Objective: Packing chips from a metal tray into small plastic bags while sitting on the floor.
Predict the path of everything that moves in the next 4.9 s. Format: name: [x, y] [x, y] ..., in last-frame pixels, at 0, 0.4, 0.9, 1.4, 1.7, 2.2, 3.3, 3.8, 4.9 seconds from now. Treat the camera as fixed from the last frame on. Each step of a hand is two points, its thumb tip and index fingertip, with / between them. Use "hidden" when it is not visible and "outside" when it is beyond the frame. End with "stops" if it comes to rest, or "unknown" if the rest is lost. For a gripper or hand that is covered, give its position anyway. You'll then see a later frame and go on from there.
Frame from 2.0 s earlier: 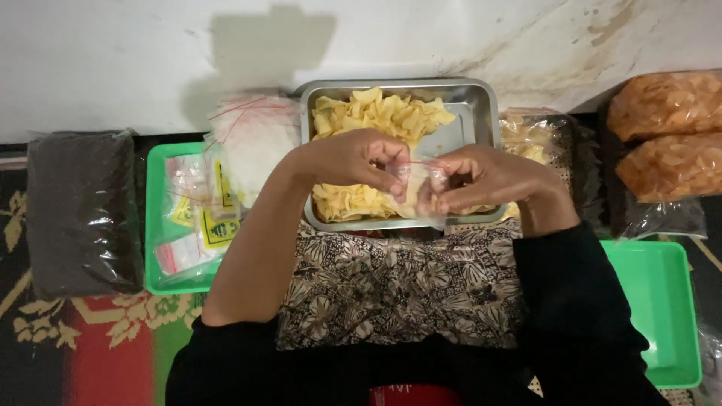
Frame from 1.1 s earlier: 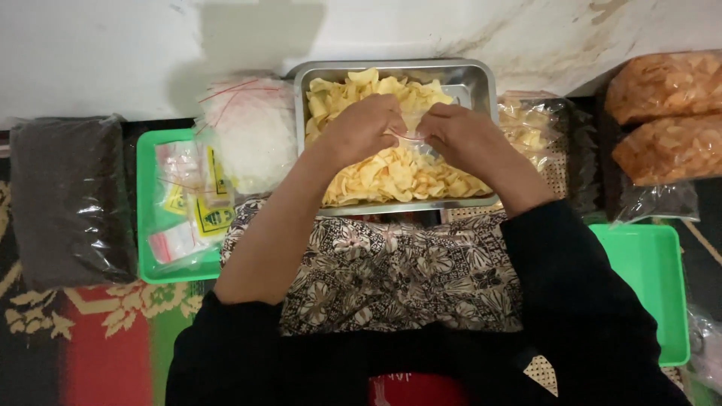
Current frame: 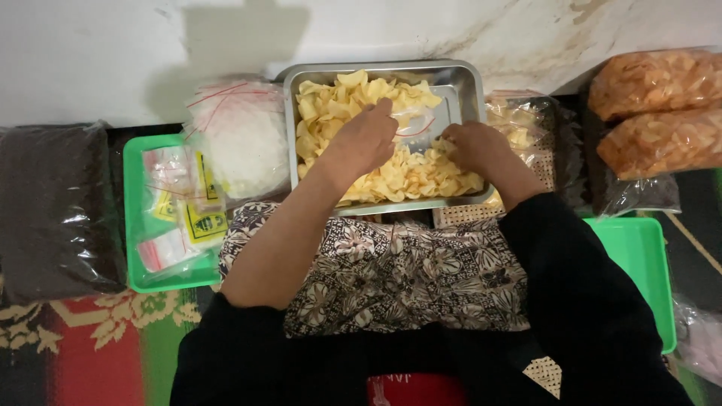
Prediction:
small clear zip bag with red seal: [413, 124] [413, 125] [419, 131] [412, 137] [411, 136] [414, 127] [416, 127] [409, 129] [402, 105]
yellow chip: hidden [447, 138] [424, 121] hidden hidden hidden hidden hidden hidden
left hand: [391, 149]/[385, 137] [386, 140]/[385, 137] [385, 135]/[391, 140] [392, 137]/[392, 141] [386, 142]/[389, 142] [384, 138]/[385, 131] [395, 144]/[390, 128] [397, 142]/[391, 128] [376, 117]/[362, 128]
right hand: [451, 156]/[445, 138] [452, 139]/[451, 133] [433, 120]/[429, 116] [418, 132]/[418, 132] [421, 133]/[420, 130] [440, 154]/[431, 139] [424, 121]/[423, 112] [411, 123]/[408, 122] [371, 178]/[369, 165]

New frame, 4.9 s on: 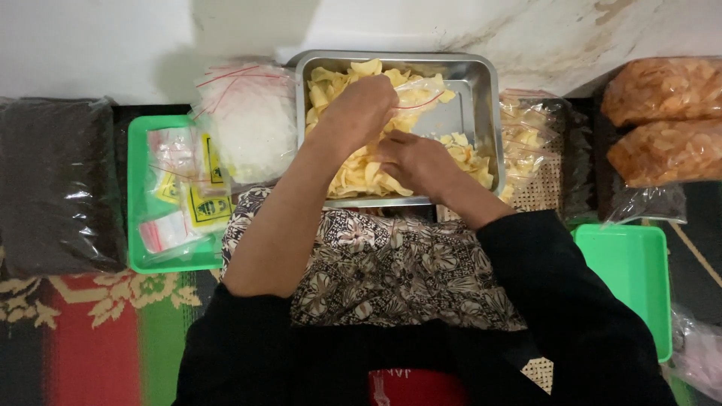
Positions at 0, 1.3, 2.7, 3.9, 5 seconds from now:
small clear zip bag with red seal: [417, 97] [419, 96] [422, 109] [411, 80] [423, 101]
left hand: [390, 108]/[375, 118] [393, 109]/[376, 120] [397, 109]/[392, 130] [388, 94]/[366, 104] [401, 113]/[386, 121]
right hand: [381, 170]/[379, 157] [397, 145]/[397, 147] [435, 100]/[431, 96] [394, 157]/[396, 140] [446, 94]/[445, 95]

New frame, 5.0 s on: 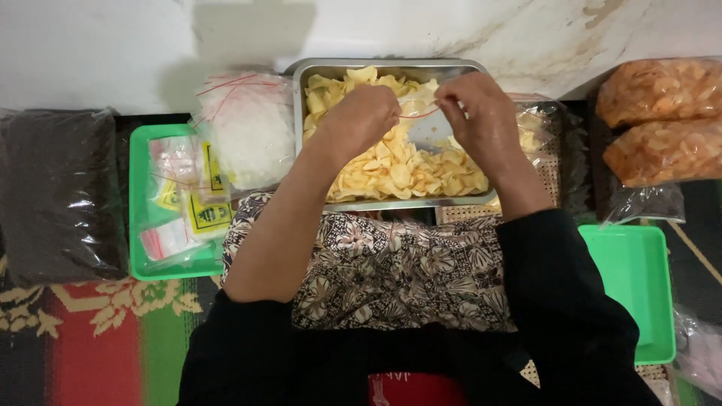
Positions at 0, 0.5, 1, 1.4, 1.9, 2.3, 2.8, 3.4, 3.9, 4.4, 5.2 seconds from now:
small clear zip bag with red seal: [417, 105] [413, 113] [416, 99] [415, 101] [414, 99] [420, 111] [418, 124] [421, 131] [419, 99] [418, 100] [414, 96]
yellow chip: hidden hidden hidden hidden hidden [435, 98] [416, 116] hidden hidden hidden hidden
left hand: [396, 117]/[381, 125] [396, 120]/[386, 131] [390, 110]/[374, 115] [392, 113]/[372, 117] [390, 112]/[372, 116] [398, 120]/[378, 128] [399, 131]/[390, 138] [410, 141]/[410, 140] [403, 110]/[389, 124] [405, 113]/[391, 127] [399, 105]/[396, 114]
right hand: [439, 98]/[439, 99] [421, 106]/[416, 104] [403, 167]/[399, 162] [405, 163]/[405, 168] [412, 151]/[405, 150] [454, 99]/[454, 94] [436, 118]/[424, 117] [428, 124]/[426, 128] [449, 124]/[442, 126] [405, 149]/[409, 150] [407, 148]/[407, 147]

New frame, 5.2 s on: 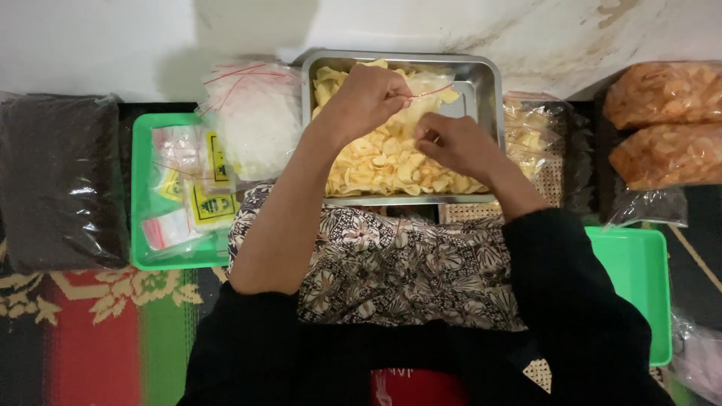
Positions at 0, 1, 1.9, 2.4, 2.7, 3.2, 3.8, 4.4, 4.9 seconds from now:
small clear zip bag with red seal: [426, 91] [436, 131] [439, 129] [435, 112] [435, 109] [435, 108] [437, 114] [440, 114] [436, 122]
yellow chip: hidden hidden hidden hidden hidden hidden [462, 122] [462, 98] hidden
left hand: [411, 101]/[407, 110] [420, 137]/[423, 137] [423, 132]/[426, 131] [420, 112]/[425, 114] [418, 113]/[427, 107] [415, 112]/[426, 106] [419, 110]/[427, 109] [422, 114]/[430, 114] [425, 113]/[433, 116]
right hand: [417, 144]/[417, 143] [452, 123]/[446, 116] [461, 118]/[444, 120] [440, 146]/[434, 139] [422, 159]/[416, 156] [428, 159]/[428, 162] [472, 119]/[473, 122] [477, 93]/[478, 96] [452, 108]/[455, 108]

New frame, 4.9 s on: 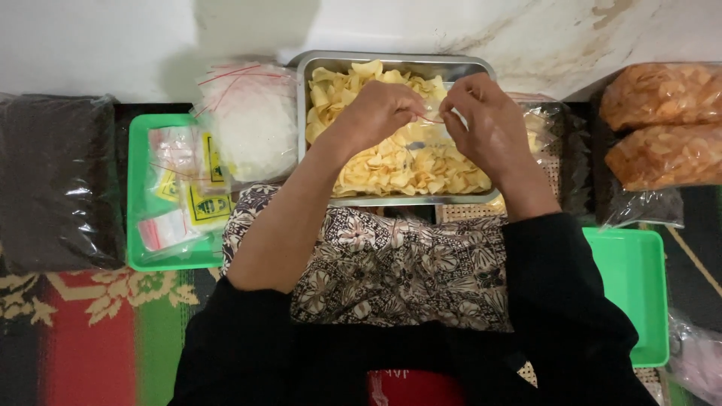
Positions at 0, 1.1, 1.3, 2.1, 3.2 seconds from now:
small clear zip bag with red seal: [430, 123] [431, 106] [431, 105] [431, 114] [428, 120]
left hand: [419, 114]/[427, 117] [414, 105]/[421, 103] [413, 104]/[421, 102] [417, 109]/[424, 109] [417, 111]/[422, 116]
right hand: [446, 109]/[449, 108] [429, 152]/[416, 154] [425, 144]/[420, 150] [459, 102]/[454, 95] [460, 113]/[437, 112]

